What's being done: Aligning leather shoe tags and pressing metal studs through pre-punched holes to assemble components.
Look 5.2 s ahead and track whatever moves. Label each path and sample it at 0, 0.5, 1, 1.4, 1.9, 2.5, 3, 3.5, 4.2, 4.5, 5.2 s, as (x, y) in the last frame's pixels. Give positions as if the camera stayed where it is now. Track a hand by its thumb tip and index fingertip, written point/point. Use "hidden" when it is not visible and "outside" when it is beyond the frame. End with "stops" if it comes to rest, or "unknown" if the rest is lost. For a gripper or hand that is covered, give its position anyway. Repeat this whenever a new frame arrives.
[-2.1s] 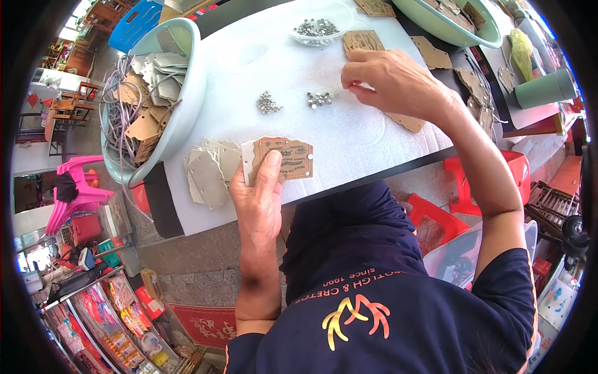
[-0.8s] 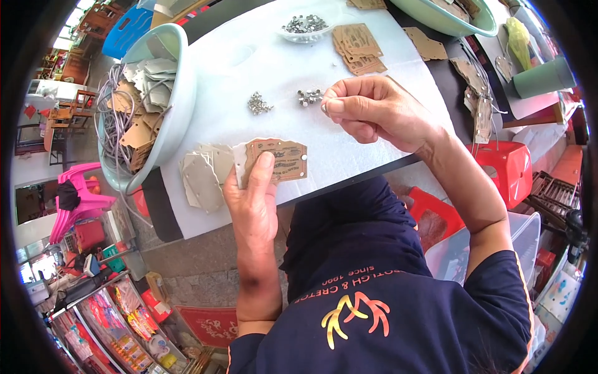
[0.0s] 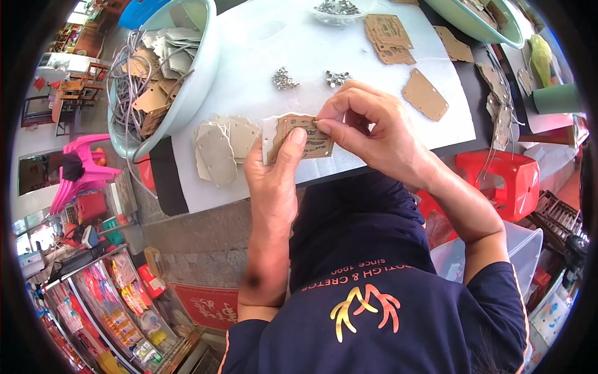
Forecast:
left hand: (298, 132)/(294, 115) (301, 132)/(303, 118) (301, 133)/(304, 119) (303, 135)/(304, 121) (306, 137)/(303, 125) (311, 139)/(308, 129) (306, 135)/(304, 121) (310, 139)/(308, 119) (308, 141)/(303, 124) (315, 143)/(310, 131) (320, 142)/(310, 129)
right hand: (327, 127)/(331, 121) (328, 125)/(332, 119) (326, 127)/(325, 117) (326, 128)/(329, 122) (331, 131)/(332, 127) (332, 134)/(335, 129) (328, 129)/(331, 121) (330, 129)/(333, 114) (329, 129)/(321, 114) (338, 131)/(329, 119) (340, 130)/(341, 125)

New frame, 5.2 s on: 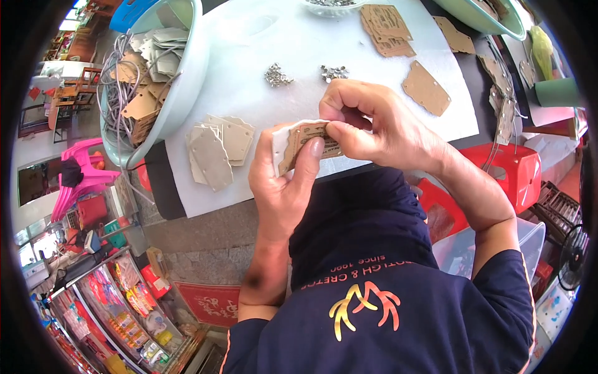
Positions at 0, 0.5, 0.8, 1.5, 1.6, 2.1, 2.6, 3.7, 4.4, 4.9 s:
printed brown leather tag with white backing: (305, 143) (299, 142) (299, 141) (302, 143) (303, 145) (316, 152) (314, 149) (300, 149) (297, 168) (305, 184)
left hand: (317, 143)/(306, 129) (309, 139)/(302, 121) (314, 139)/(305, 118) (312, 145)/(310, 126) (312, 147)/(310, 127) (328, 150)/(320, 137) (327, 147)/(317, 133) (315, 151)/(306, 128) (335, 163)/(315, 145) (339, 175)/(323, 160)
right hand: (338, 129)/(339, 124) (332, 129)/(328, 117) (330, 128)/(335, 113) (333, 131)/(330, 108) (333, 133)/(333, 113) (347, 143)/(347, 125) (348, 146)/(343, 126) (343, 146)/(341, 135) (343, 156)/(340, 140) (339, 200)/(327, 154)

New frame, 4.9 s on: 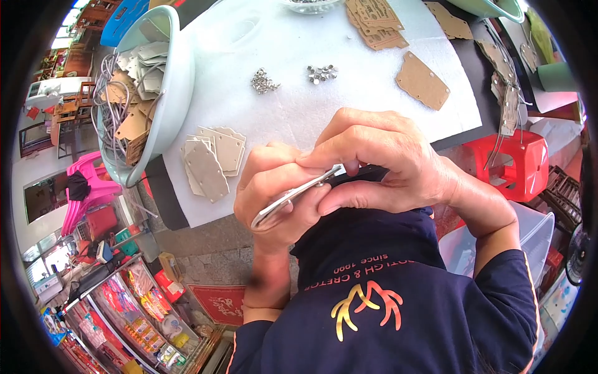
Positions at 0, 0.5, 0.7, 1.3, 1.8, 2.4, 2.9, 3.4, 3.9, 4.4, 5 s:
printed brown leather tag with white backing: (292, 195) (291, 182) (281, 166) (277, 181) (304, 149) (305, 158) (307, 155) (307, 155) (307, 155) (307, 152) (303, 150)
left hand: (330, 181)/(310, 169) (322, 172)/(308, 159) (309, 160)/(297, 148) (311, 169)/(294, 154) (276, 161)/(272, 131) (285, 157)/(285, 138) (282, 149)/(284, 140) (285, 150)/(286, 137) (284, 150)/(285, 136) (283, 148)/(285, 133) (294, 144)/(293, 136)
right hand: (328, 210)/(311, 164) (322, 196)/(312, 158) (316, 177)/(300, 146) (329, 166)/(323, 154) (346, 143)/(341, 134) (348, 145)/(347, 139) (343, 60)/(340, 53) (347, 63)/(349, 54) (347, 65)/(346, 57) (353, 68)/(355, 61) (321, 135)/(321, 128)

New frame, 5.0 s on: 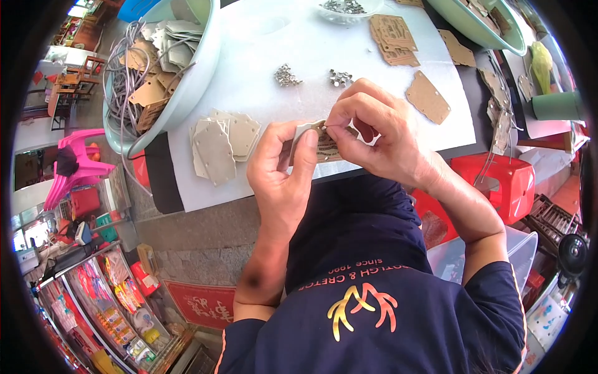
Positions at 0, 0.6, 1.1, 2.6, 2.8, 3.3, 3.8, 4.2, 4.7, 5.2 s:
printed brown leather tag with white backing: (320, 142) (322, 142) (323, 140) (326, 141) (325, 136) (318, 145) (313, 149) (317, 152) (325, 160) (322, 163)
small silver metal stud: (324, 127) (324, 130) hidden hidden hidden (320, 133) hidden hidden hidden (313, 151)
left hand: (312, 135)/(311, 128) (319, 138)/(315, 130) (316, 142)/(311, 131) (320, 144)/(309, 135) (318, 141)/(310, 135) (304, 138)/(296, 128) (320, 146)/(315, 131) (323, 150)/(324, 134) (331, 159)/(332, 144) (322, 156)/(314, 136)
right hand: (337, 131)/(340, 124) (335, 136)/(341, 128) (336, 137)/(332, 120) (341, 141)/(337, 127) (334, 135)/(333, 123) (332, 139)/(327, 130) (336, 146)/(336, 131) (334, 169)/(334, 128) (332, 187)/(320, 139) (425, 87)/(435, 71)

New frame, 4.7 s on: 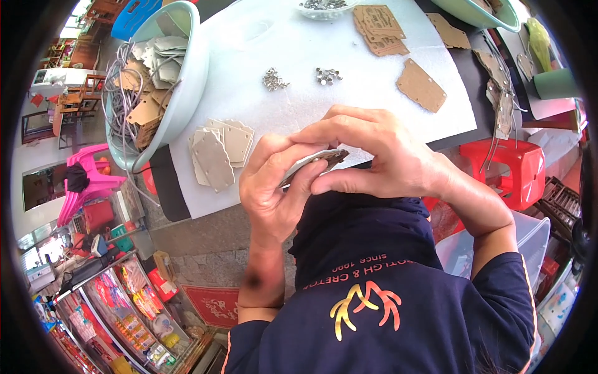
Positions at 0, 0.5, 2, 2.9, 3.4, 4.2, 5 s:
printed brown leather tag with white backing: (312, 161) (312, 164) (325, 165) (318, 167) stops
plain brown leather tag: (421, 86) (416, 82) (319, 140) (316, 144) (312, 145) (318, 148) (324, 150)
left hand: (320, 160)/(318, 145) (312, 157)/(301, 138) (319, 156)/(292, 132) (319, 159)/(312, 148) (317, 158)/(310, 150) (317, 164)/(313, 152) (320, 170)/(318, 155)
right hand: (320, 188)/(304, 141) (416, 75)/(425, 57) (332, 146)/(322, 132) (332, 170)/(328, 144) (331, 166)/(325, 141) (334, 164)/(335, 148) (339, 164)/(343, 157)

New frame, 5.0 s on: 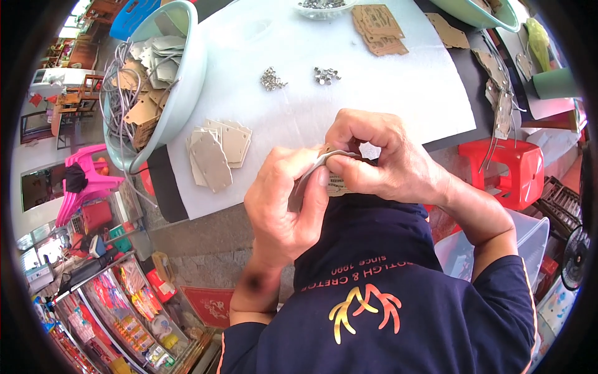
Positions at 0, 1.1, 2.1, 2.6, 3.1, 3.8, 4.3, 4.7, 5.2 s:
printed brown leather tag with white backing: (320, 168) (320, 137) (323, 142) (311, 158) (303, 137) (302, 140) (315, 146) (320, 146) (323, 145)
plain brown leather tag: (324, 150) (308, 108) (306, 129) (309, 142) (349, 79) (422, 90) stops
small silver metal stud: hidden hidden hidden hidden (330, 138) (336, 144) (350, 151) (352, 156) (354, 156)
small silver metal stud: hidden hidden hidden hidden (308, 162) (318, 175) (329, 185) (331, 189) (332, 189)
left hand: (320, 169)/(317, 154) (305, 135)/(288, 107) (307, 152)/(292, 143) (307, 161)/(297, 158) (302, 164)/(296, 170) (312, 172)/(314, 179) (330, 186)/(326, 194) (332, 188)/(326, 203) (333, 186)/(327, 201)
right hand: (339, 164)/(343, 156) (331, 118)/(325, 125) (323, 115)/(319, 133) (329, 148)/(322, 138) (384, 67)/(370, 56) (418, 100)/(415, 81) (361, 136)/(348, 113) (361, 129)/(362, 97) (366, 122)/(364, 87)

